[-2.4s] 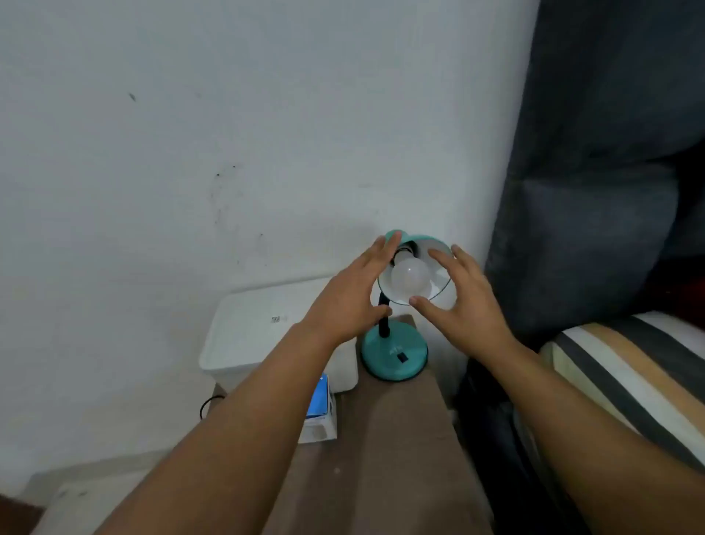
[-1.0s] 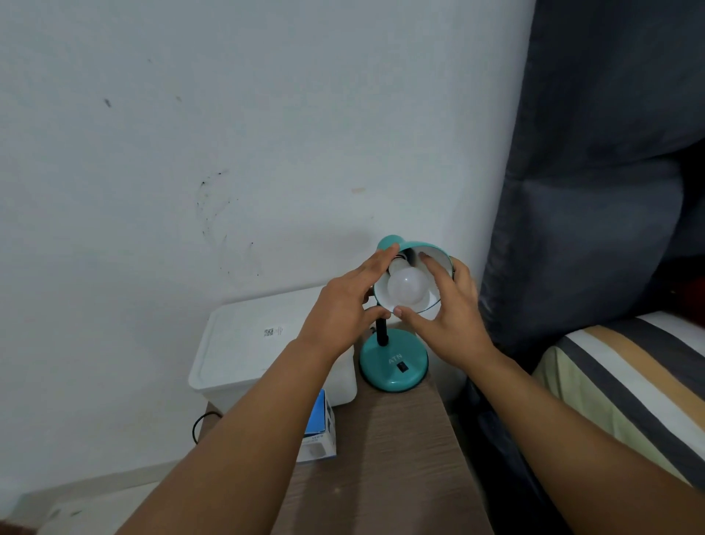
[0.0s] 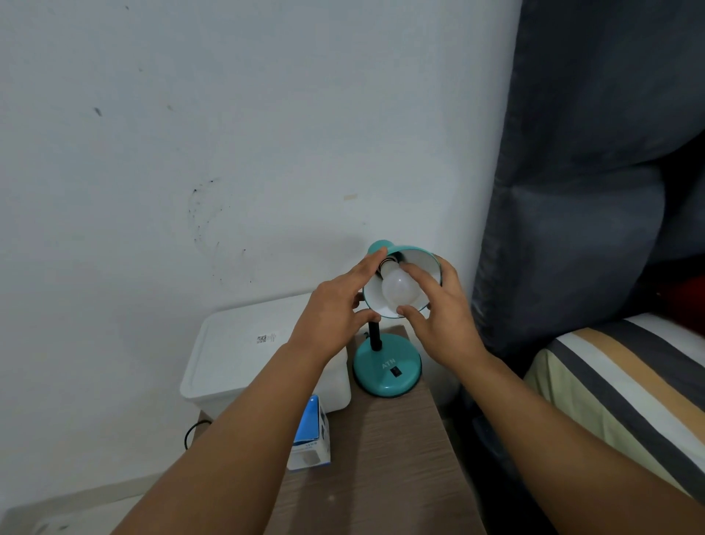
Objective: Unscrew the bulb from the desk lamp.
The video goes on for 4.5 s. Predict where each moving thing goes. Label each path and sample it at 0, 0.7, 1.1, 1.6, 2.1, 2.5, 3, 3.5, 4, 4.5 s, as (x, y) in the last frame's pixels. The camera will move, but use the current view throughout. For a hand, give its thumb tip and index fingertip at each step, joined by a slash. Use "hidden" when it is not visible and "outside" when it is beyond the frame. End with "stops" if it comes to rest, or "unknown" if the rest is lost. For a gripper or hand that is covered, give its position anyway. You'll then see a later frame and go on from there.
right hand: (398, 305)/(403, 261) (389, 310)/(411, 262) (399, 309)/(405, 265) (402, 312)/(405, 264) (391, 313)/(410, 263) (399, 312)/(408, 263) (394, 313)/(410, 260) (391, 315)/(417, 263) stops

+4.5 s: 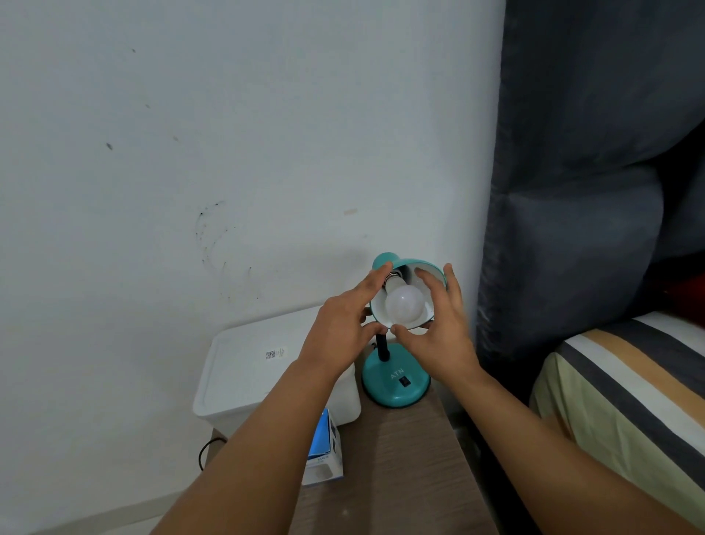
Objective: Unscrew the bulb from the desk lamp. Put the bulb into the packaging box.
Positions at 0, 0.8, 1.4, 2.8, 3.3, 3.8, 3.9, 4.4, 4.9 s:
white light bulb with narrow neck: (404, 300) (405, 301) (404, 300) (419, 306) (442, 411) (418, 441) (417, 441) (413, 442) (398, 449)
left hand: (387, 325)/(387, 261) (385, 324)/(387, 262) (383, 323)/(388, 260) (388, 334)/(383, 260) (395, 421)/(367, 365) (409, 485)/(379, 428) (408, 481)/(379, 428) (408, 481)/(380, 434) (364, 521)/(345, 477)
right hand: (391, 325)/(416, 271) (398, 324)/(409, 282) (390, 322)/(419, 281) (409, 328)/(428, 284) (437, 443)/(450, 392) (412, 467)/(423, 426) (410, 467)/(419, 428) (408, 472)/(416, 424) (403, 465)/(414, 418)

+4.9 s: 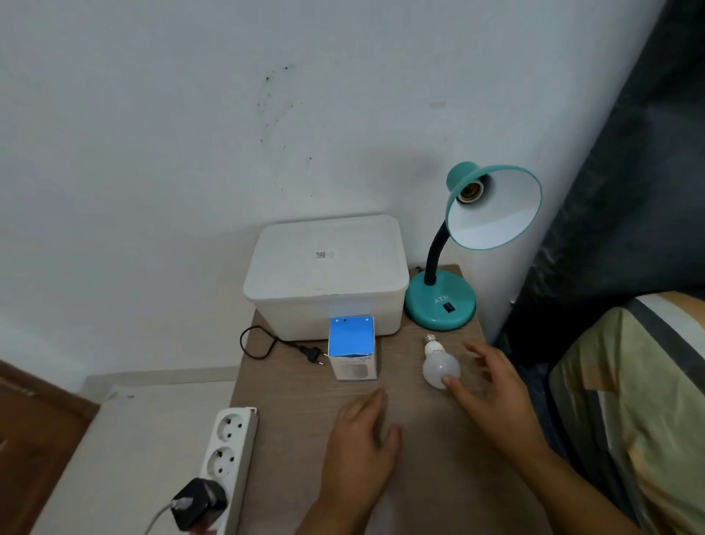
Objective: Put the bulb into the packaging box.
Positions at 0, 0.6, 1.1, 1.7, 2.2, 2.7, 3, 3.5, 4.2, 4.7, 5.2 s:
white light bulb with narrow neck: (439, 365) (425, 369) stops
white LED light bulb: hidden hidden hidden hidden hidden (354, 339) (354, 339) (351, 338) (351, 337) (373, 322) (426, 335)
left hand: (398, 419)/(382, 379) (380, 366)/(328, 333) (374, 362)/(334, 330) (376, 361)/(337, 329) (376, 359)/(333, 326) (379, 357)/(325, 313) (381, 356)/(330, 301) (373, 357)/(331, 299) (363, 359)/(330, 296) (361, 359)/(331, 297) (360, 361)/(334, 301)
right hand: (444, 379)/(463, 341) (397, 353)/(377, 330) (393, 358)/(367, 331) (384, 360)/(369, 329) (381, 366)/(365, 325) (376, 351)/(372, 298) (376, 352)/(373, 300) (351, 348)/(359, 319) (340, 344)/(354, 325) (380, 325)/(380, 305) (443, 343)/(434, 323)

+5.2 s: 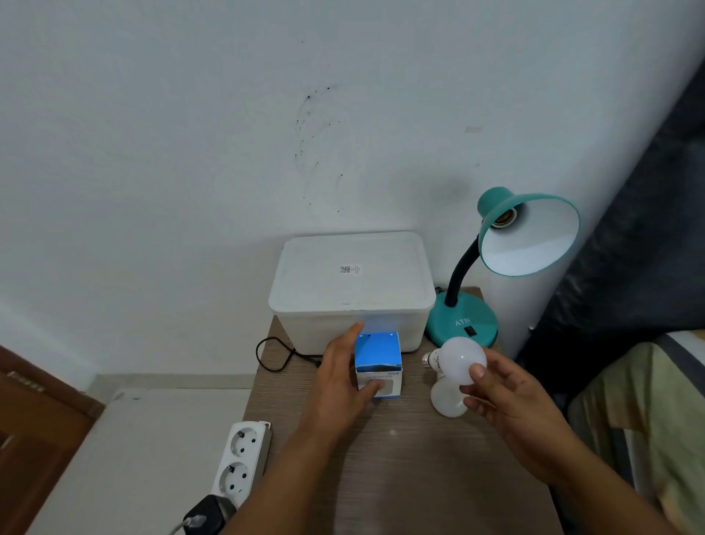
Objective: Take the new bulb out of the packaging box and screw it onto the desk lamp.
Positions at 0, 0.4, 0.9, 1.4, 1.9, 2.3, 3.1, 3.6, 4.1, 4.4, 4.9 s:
white LED light bulb: (457, 361) (472, 360) (493, 363) (563, 329) (548, 245) (541, 234) (536, 236) (538, 239) (537, 239) (522, 244) (541, 234)
blue and white bulb box: (378, 363) (379, 364) (379, 365) (396, 372) stops
left hand: (380, 381)/(359, 319) (376, 381)/(372, 344) (375, 379)/(368, 344) (452, 347)/(440, 290) (503, 287)/(508, 189) (499, 267)/(518, 187) (498, 271)/(518, 192) (499, 270)/(520, 193) (495, 270)/(519, 192) (498, 270)/(521, 191) (501, 269)/(519, 192)
right hand: (473, 370)/(463, 348) (488, 369)/(480, 346) (504, 376)/(509, 339) (531, 355)/(573, 305) (521, 274)/(554, 229) (516, 261)/(548, 218) (509, 261)/(548, 221) (513, 261)/(552, 220) (507, 251)/(552, 220) (502, 268)/(536, 227) (519, 260)/(550, 213)

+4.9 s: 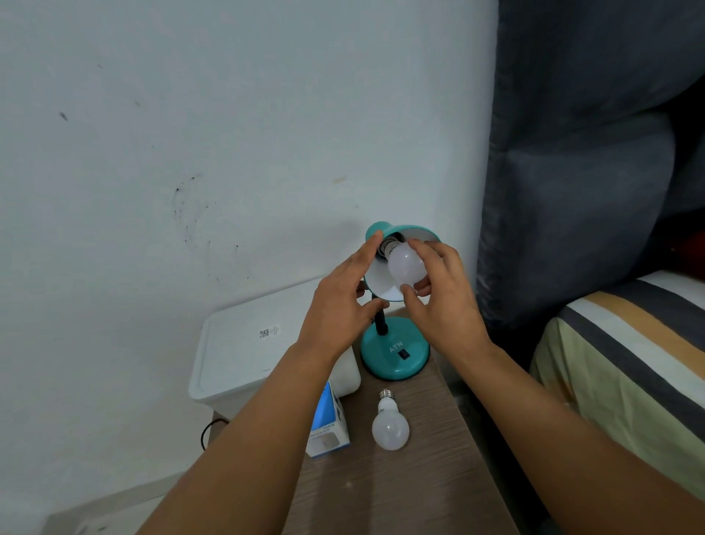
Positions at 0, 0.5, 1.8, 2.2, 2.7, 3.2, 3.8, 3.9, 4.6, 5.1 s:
right hand: (403, 287)/(413, 241) (398, 286)/(404, 243) (387, 284)/(413, 247) (389, 290)/(405, 239) (390, 292)/(403, 240) (389, 278)/(411, 241) (391, 281)/(420, 237) (389, 285)/(411, 245) (388, 282)/(416, 241) (388, 289)/(410, 244)

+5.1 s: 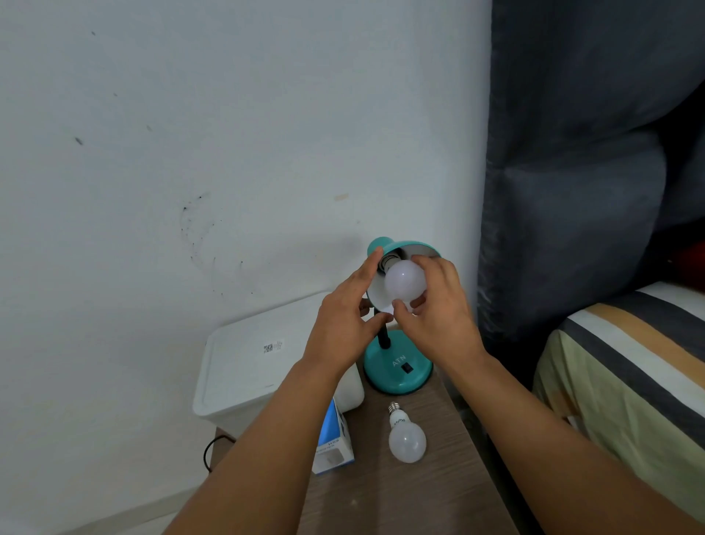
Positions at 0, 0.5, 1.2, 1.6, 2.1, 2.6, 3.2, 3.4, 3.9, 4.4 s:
right hand: (391, 303)/(412, 259) (385, 306)/(401, 258) (388, 295)/(413, 261) (389, 284)/(414, 258) (386, 294)/(418, 251) (384, 301)/(414, 256) (388, 299)/(407, 256) (391, 286)/(418, 258) (385, 293)/(419, 250) (385, 299)/(412, 257)

